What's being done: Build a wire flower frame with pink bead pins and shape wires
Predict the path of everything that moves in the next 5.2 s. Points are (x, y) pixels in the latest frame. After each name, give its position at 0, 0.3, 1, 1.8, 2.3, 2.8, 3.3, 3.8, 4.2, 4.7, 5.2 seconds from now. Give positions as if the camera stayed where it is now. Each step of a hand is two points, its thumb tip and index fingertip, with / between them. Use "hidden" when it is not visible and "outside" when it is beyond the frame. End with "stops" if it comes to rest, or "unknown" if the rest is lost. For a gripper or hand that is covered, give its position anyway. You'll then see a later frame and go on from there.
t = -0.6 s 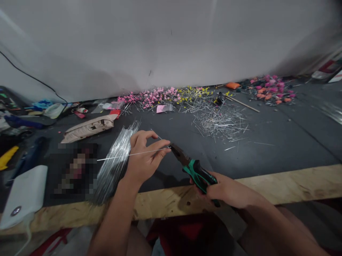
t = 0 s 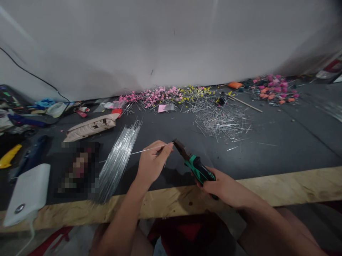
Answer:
thin silver wire: (139, 152) (139, 152) (139, 157) (138, 165) (139, 152) (138, 157) (138, 152) (140, 151) (137, 150) (138, 154) (136, 157)
left hand: (171, 145)/(172, 154) (169, 149)/(176, 151) (171, 148)/(171, 148) (167, 150)/(174, 146) (170, 146)/(169, 140) (172, 146)/(168, 156) (168, 148)/(175, 145) (176, 152)/(173, 142) (173, 147)/(170, 144) (167, 142)/(165, 150) (168, 146)/(170, 143)
right hand: (206, 188)/(200, 186) (208, 186)/(201, 185) (209, 193)/(202, 189) (209, 197)/(201, 191) (211, 195)/(204, 190) (210, 191)/(202, 189) (210, 187)/(201, 183) (208, 190)/(200, 186) (206, 192)/(197, 187) (207, 193)/(202, 190) (209, 195)/(202, 191)

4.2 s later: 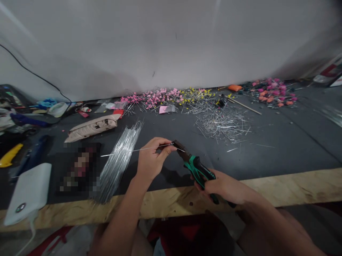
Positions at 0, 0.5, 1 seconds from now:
left hand: (174, 147)/(172, 144) (169, 142)/(166, 151) (169, 147)/(172, 143)

